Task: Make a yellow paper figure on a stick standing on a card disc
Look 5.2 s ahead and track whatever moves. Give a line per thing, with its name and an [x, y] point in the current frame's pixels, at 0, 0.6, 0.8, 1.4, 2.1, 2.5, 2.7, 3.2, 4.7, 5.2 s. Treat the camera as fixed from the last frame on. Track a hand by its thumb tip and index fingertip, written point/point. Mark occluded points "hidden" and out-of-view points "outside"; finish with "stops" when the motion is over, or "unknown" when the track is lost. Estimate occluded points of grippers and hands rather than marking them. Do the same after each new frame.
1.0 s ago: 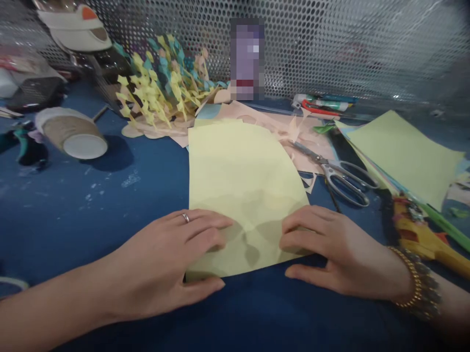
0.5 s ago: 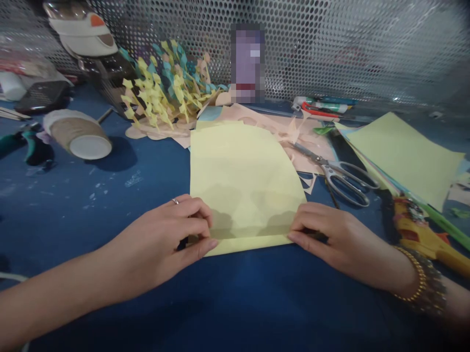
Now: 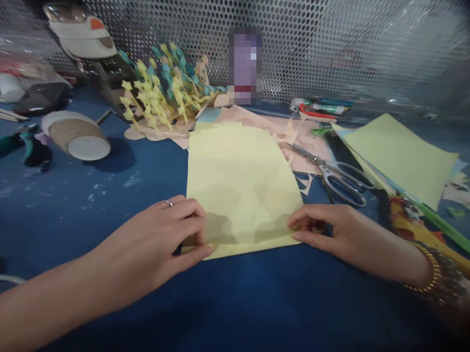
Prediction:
left hand: [211, 247]/[200, 245] [219, 294]/[247, 262] [231, 298]/[243, 256] [233, 313]/[238, 262] [234, 311]/[235, 263] [234, 312]/[233, 265] [234, 310]/[233, 265] [224, 306]/[231, 265] unknown
right hand: [295, 233]/[288, 231] [292, 237]/[285, 239] [290, 235]/[281, 235] [270, 296]/[250, 263] [264, 301]/[253, 257] [262, 297]/[251, 255] [263, 300]/[252, 257] [264, 299]/[253, 259] [272, 303]/[262, 258] [311, 292]/[297, 251]

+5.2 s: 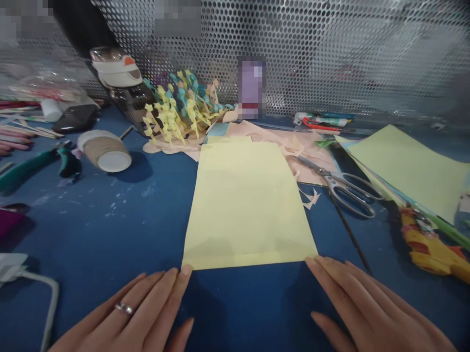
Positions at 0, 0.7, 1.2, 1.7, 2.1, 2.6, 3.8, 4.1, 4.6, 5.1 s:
yellow paper sheet: [247, 202] [245, 204] [251, 210] [291, 178] [260, 208] [243, 200] [234, 190] [231, 190] [231, 188] [227, 187]
silver scissors: [339, 183] [339, 183] [339, 183] [339, 183] [339, 183] [339, 183] [337, 182] [335, 183] [389, 165] [401, 164]
right hand: [322, 304]/[307, 261] [340, 229]/[318, 209] [325, 223]/[316, 231] [400, 172]/[368, 154] [349, 199]/[340, 165] [311, 214]/[296, 190] [353, 187]/[350, 189] [354, 191]/[349, 193] [432, 176]/[425, 161] [365, 168]/[372, 174]

